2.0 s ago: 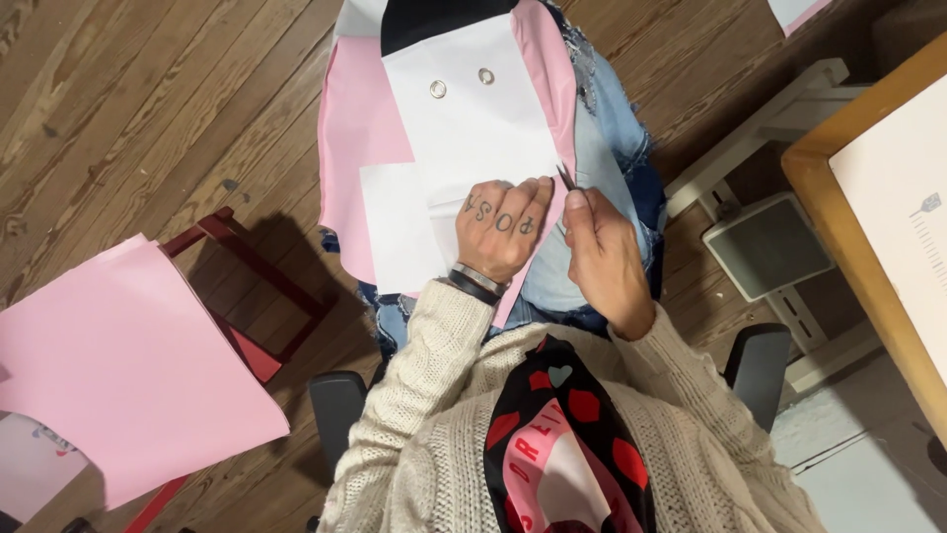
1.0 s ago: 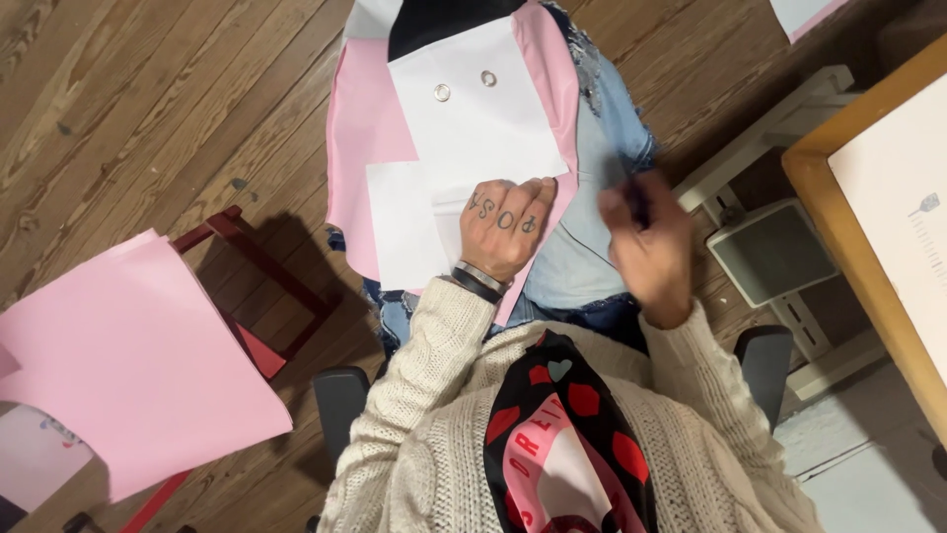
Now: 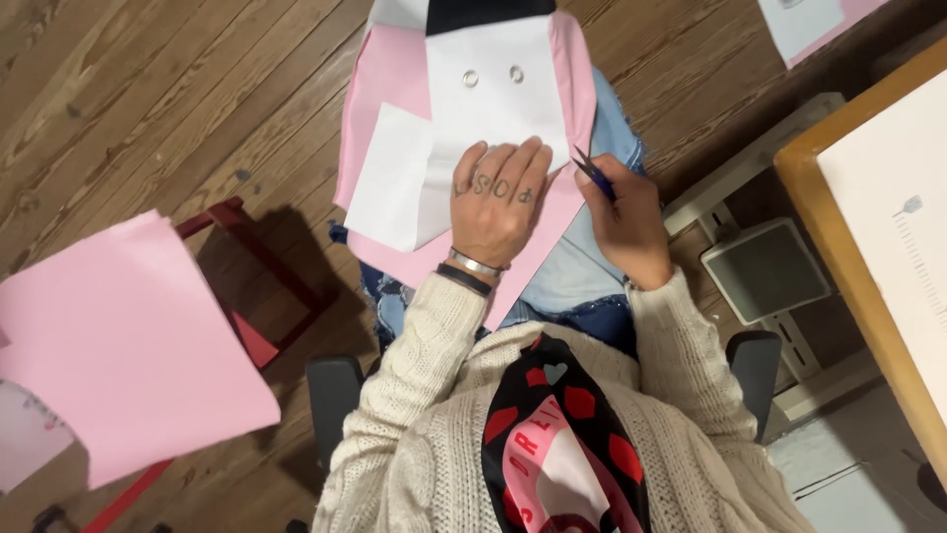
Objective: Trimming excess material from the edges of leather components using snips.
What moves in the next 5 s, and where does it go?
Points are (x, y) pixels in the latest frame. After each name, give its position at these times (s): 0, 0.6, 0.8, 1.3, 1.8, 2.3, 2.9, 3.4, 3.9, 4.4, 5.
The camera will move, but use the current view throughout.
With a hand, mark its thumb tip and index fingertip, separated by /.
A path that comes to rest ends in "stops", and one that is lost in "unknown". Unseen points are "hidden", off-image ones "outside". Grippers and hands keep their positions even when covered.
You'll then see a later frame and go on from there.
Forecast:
pink, white and black leather shoe upper: (466, 130) (473, 130) (472, 131) (471, 130) (471, 131) (468, 133) (468, 136) (461, 130) (456, 118) (471, 124) (402, 108)
blue-handled thread snips: (593, 173) (577, 189) (575, 187) (578, 183) (579, 186) (577, 181) (584, 188) (583, 172) (591, 176) (609, 182) (371, 21)
left hand: (557, 165)/(548, 141) (567, 162)/(553, 149) (566, 163)/(552, 149) (566, 163)/(551, 148) (566, 164)/(552, 150) (566, 165)/(553, 153) (564, 164)/(553, 157) (547, 174)/(545, 159) (558, 183)/(537, 133) (547, 164)/(547, 152) (449, 201)/(464, 211)
right hand: (582, 168)/(579, 186) (586, 199)/(568, 233) (584, 193)/(569, 225) (584, 192)/(572, 228) (583, 193)/(575, 226) (579, 188)/(574, 218) (582, 187)/(580, 216) (571, 174)/(582, 169) (579, 170)/(576, 186) (596, 178)/(583, 197) (382, 57)/(407, 36)

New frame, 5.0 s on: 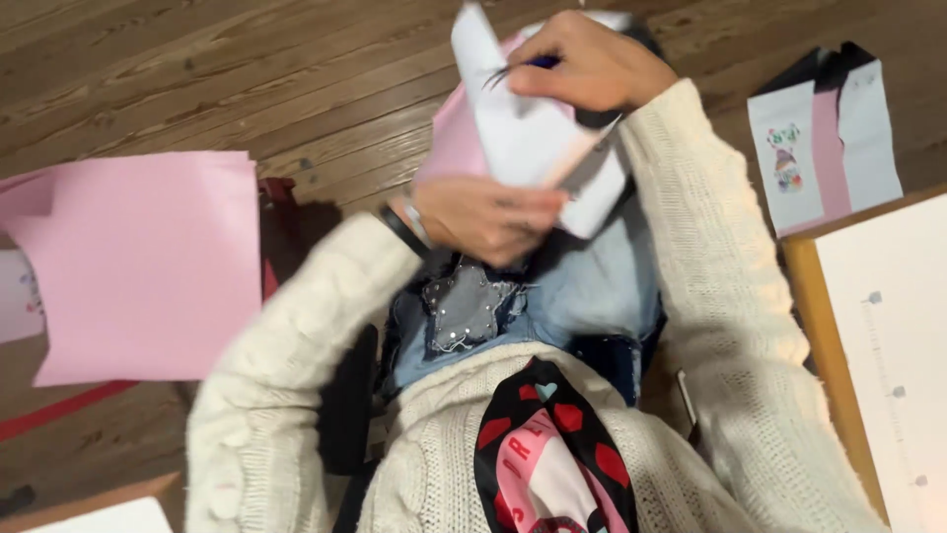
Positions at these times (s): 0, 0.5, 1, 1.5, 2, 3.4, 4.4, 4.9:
pink, white and black leather shoe upper: (518, 130) (505, 112) (488, 146) (464, 191) (516, 194) (503, 198) (501, 189) (494, 191)
blue-handled thread snips: (525, 65) (642, 110) (648, 138) (653, 166) (658, 195) (549, 170) (552, 170) (536, 162)
left hand: (519, 213)/(529, 224) outside/(484, 35) (455, 127)/(451, 101) (463, 167)/(471, 160) (532, 180)/(528, 179) (492, 184)/(501, 178) (493, 181)/(525, 171) (483, 188)/(515, 172)
right hand: (526, 88)/(541, 85) (579, 101)/(580, 91) (603, 118)/(595, 121) (544, 236)/(527, 252) (639, 212)/(643, 179) (549, 179)/(547, 148) (549, 184)/(561, 155) (533, 173)/(544, 151)

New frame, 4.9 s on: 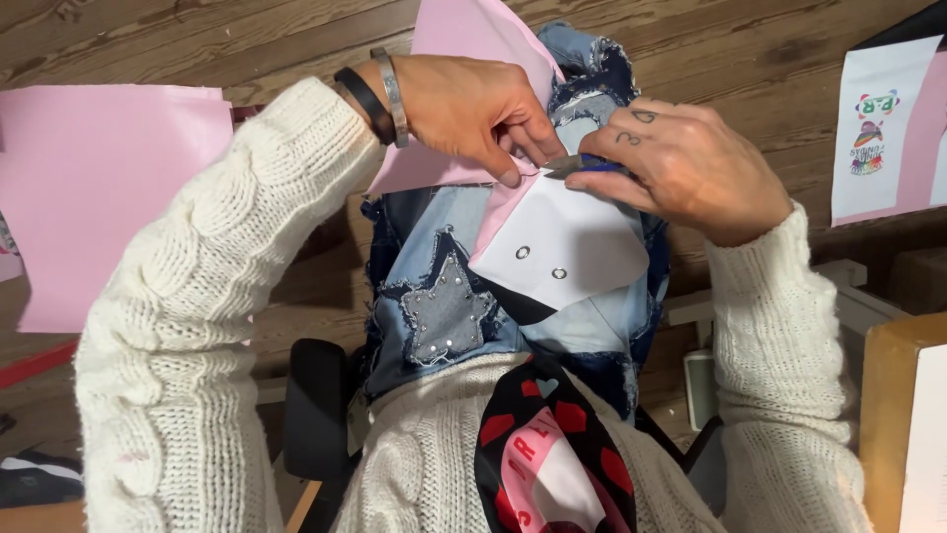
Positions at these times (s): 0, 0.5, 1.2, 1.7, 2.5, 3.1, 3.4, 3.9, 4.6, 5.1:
pink, white and black leather shoe upper: (521, 187) (523, 186) (521, 185) (522, 185) (530, 180) (535, 193) (532, 198) (544, 169) (513, 237) (556, 191)
blue-handled thread snips: (580, 166) (583, 164) (586, 165) (580, 168) (640, 143) (642, 161) (648, 168) (613, 178) (567, 191) (645, 176)
left hand: (506, 184)/(549, 164) (498, 185)/(552, 165) (495, 185)/(551, 167) (492, 183)/(550, 166) (521, 194)/(547, 145) (518, 194)/(545, 181) (521, 205)/(546, 198) (526, 175)/(539, 152) (514, 238)/(512, 224) (563, 171)/(567, 174)
right hand: (574, 181)/(592, 152) (570, 178)/(588, 157) (573, 177)/(584, 166) (570, 185)/(585, 163) (625, 157)/(634, 141) (624, 184)/(636, 159) (630, 192)/(640, 158) (598, 126)/(575, 122) (551, 201)/(586, 238) (775, 24)/(735, 3)

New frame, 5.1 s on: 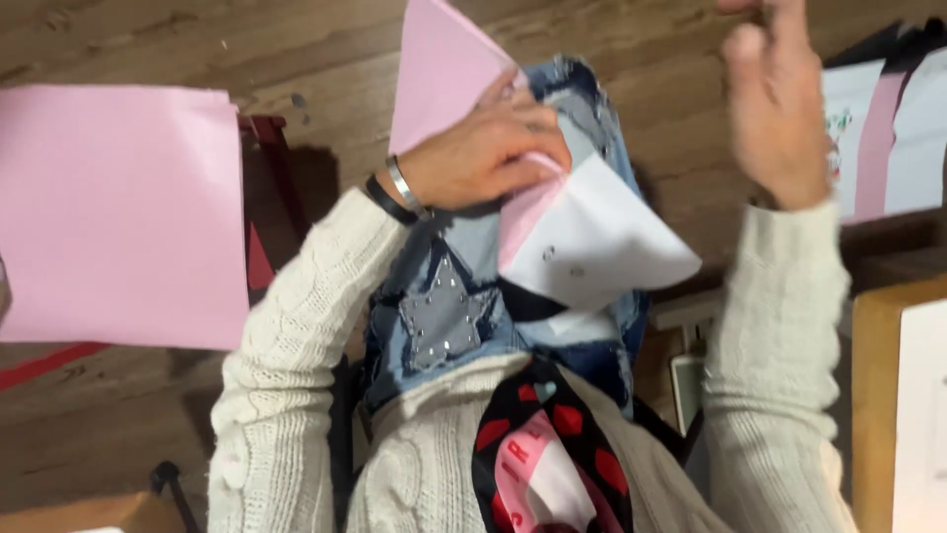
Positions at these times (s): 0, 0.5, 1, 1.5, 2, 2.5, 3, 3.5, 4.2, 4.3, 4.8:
pink, white and black leather shoe upper: (547, 185) (556, 181) (539, 174) (534, 177) (532, 177) (529, 177) (527, 178) (527, 177) (534, 190) (528, 202) (525, 214)
blue-handled thread snips: (630, 169) (701, 154) (625, 162) (594, 165) (590, 168) (607, 163) (588, 171) (604, 172) (568, 95) (530, 110) (571, 89)
left hand: (554, 165)/(557, 169) (555, 173)/(581, 171) (513, 184)/(569, 166) (504, 190)/(561, 161) (503, 188)/(561, 160) (497, 185)/(562, 162) (494, 187)/(560, 161) (496, 190)/(562, 166) (533, 172)/(543, 170) (537, 183)/(544, 180) (520, 198)/(530, 195)
right hand: (742, 26)/(706, 9) (679, 171)/(689, 125) (625, 192)/(625, 146) (590, 183)/(592, 155) (584, 179)/(584, 156) (598, 177)/(597, 158) (580, 188)/(585, 159) (589, 186)/(581, 171) (569, 111)/(572, 85) (549, 114)/(547, 93) (594, 106)/(592, 94)

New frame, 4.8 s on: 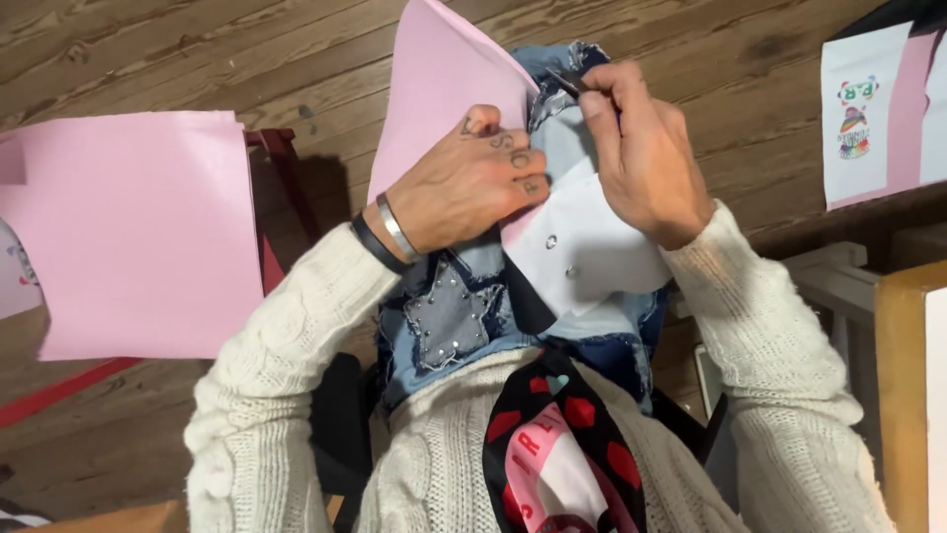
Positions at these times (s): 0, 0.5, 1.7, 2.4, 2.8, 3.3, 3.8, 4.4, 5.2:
pink, white and black leather shoe upper: (533, 215) (569, 188) (545, 166) (567, 172) (567, 177) (558, 233) (573, 241) (545, 218) (475, 221)
blue-handled thread snips: (573, 87) (697, 68) (617, 241) (600, 236) (664, 180) (597, 162) (637, 176) (712, 118) (728, 302)
left hand: (528, 199)/(537, 196) (546, 222)/(555, 163) (556, 217)/(553, 220) (561, 213)/(555, 220) (554, 221)/(552, 221) (555, 225)/(556, 225) (580, 239)/(580, 237) (546, 247)/(540, 218) (445, 240)/(452, 198)
right hand: (597, 103)/(594, 91) (707, 87)/(702, 79) (619, 262)/(636, 231) (596, 255)/(607, 238) (646, 192)/(646, 189) (582, 177)/(606, 153) (615, 184)/(625, 179) (685, 104)/(712, 106) (642, 302)/(683, 254)

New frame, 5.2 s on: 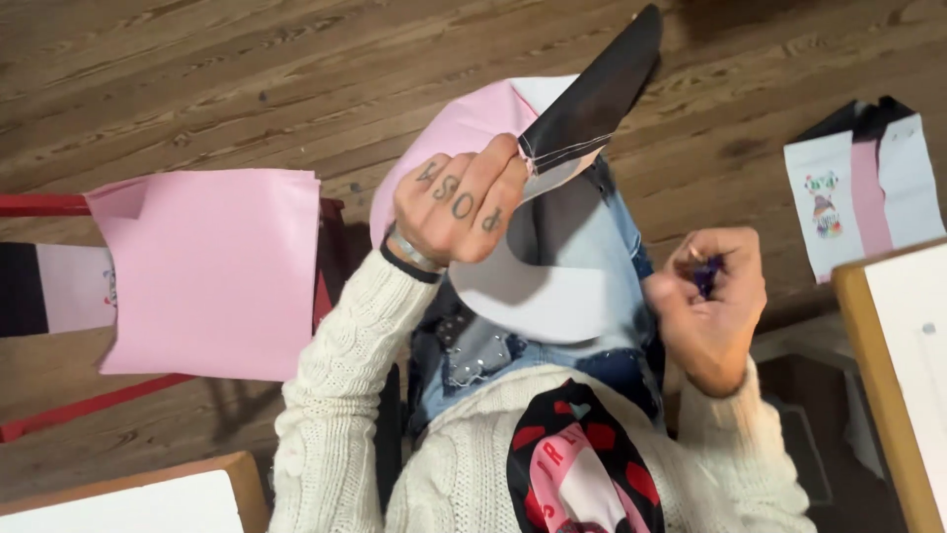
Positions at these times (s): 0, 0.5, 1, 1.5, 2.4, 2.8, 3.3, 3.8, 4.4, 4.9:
pink, white and black leather shoe upper: (530, 170) (536, 199) (562, 140) (584, 103) (524, 192) (529, 188) (498, 158) (523, 157) (511, 163) (506, 161)
blue-handled thread snips: (706, 272) (552, 253) (555, 243) (597, 136) (571, 137) (583, 146) (548, 195) (628, 250) (562, 228) (541, 214)
left hand: (514, 172)/(514, 164) (540, 171)/(536, 157) (547, 84)/(535, 86) (554, 95)/(555, 89) (521, 148)/(517, 147) (526, 145)/(529, 141) (511, 217)/(510, 223) (528, 216)/(530, 222) (519, 221)/(517, 226) (517, 219)/(517, 221)
right hand: (641, 275)/(669, 244) (484, 237)/(537, 231) (487, 231)/(554, 200) (539, 143)/(599, 73) (555, 148)/(553, 146) (574, 149)/(578, 147) (545, 195)/(537, 184) (629, 252)/(618, 264) (557, 237)/(562, 216) (545, 219)/(545, 205)

